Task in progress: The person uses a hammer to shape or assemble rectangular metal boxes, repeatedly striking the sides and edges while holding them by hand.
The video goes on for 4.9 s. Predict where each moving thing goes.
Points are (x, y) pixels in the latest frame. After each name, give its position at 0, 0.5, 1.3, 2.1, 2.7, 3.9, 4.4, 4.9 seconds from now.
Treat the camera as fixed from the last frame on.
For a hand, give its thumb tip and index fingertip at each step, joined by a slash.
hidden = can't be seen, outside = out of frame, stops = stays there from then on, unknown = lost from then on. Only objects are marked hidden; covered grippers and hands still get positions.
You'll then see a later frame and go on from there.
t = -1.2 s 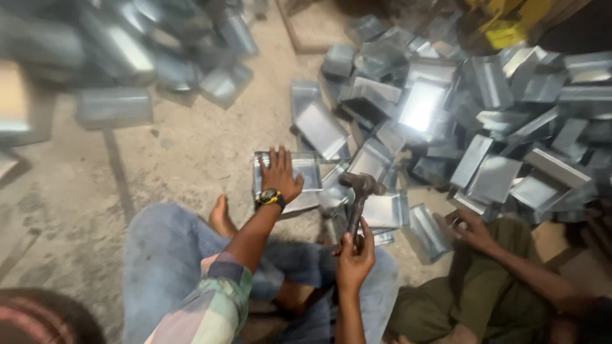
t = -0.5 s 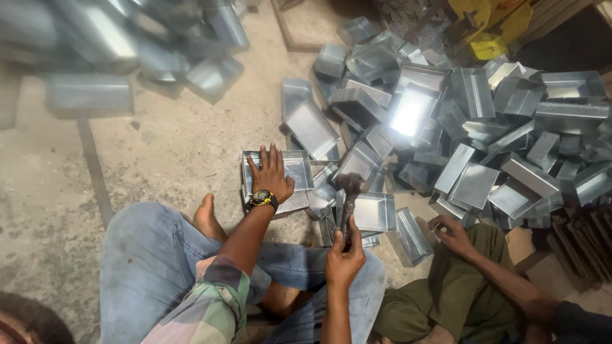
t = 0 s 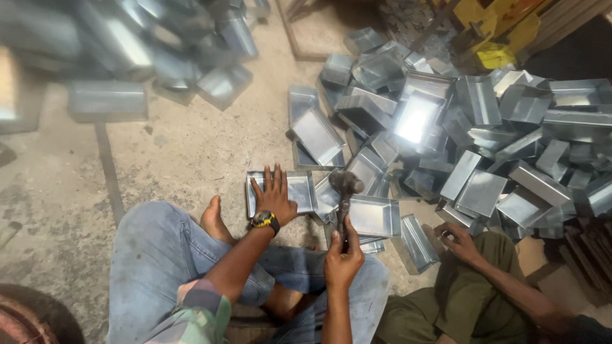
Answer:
dark metal hammer: (344, 200) (343, 207) (365, 212) (341, 202) (334, 203) (365, 216) (353, 209) (409, 224)
rectangular sheet metal box: (280, 193) (281, 202) (285, 182) (285, 185) (282, 201) (283, 196) stops
left hand: (291, 204)/(281, 171) (284, 182)/(284, 175) (295, 194)/(282, 158) (294, 198)/(282, 162) (288, 213)/(279, 180) (285, 199)/(287, 186) (285, 199)/(285, 187) (251, 200)/(238, 182)
right hand: (336, 233)/(348, 218) (334, 234)/(345, 220) (349, 239)/(361, 227) (332, 228)/(343, 213) (327, 228)/(336, 212) (348, 247)/(361, 234) (339, 240)/(351, 225) (374, 258)/(397, 249)

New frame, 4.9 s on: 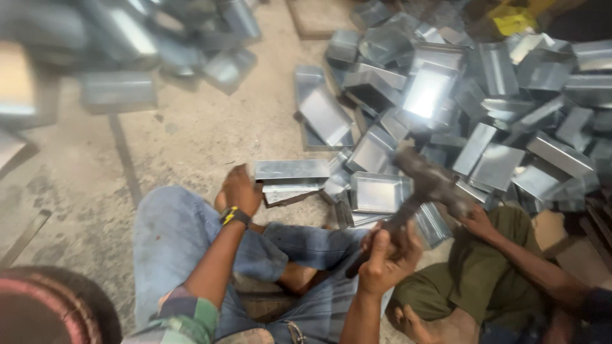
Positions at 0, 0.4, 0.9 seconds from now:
dark metal hammer: (416, 201) (333, 178) (328, 186)
left hand: (259, 182)/(246, 165) (266, 182)/(256, 162) (268, 177)/(258, 164)
right hand: (381, 235)/(404, 226) (321, 209)/(333, 196) (313, 219)/(326, 206)

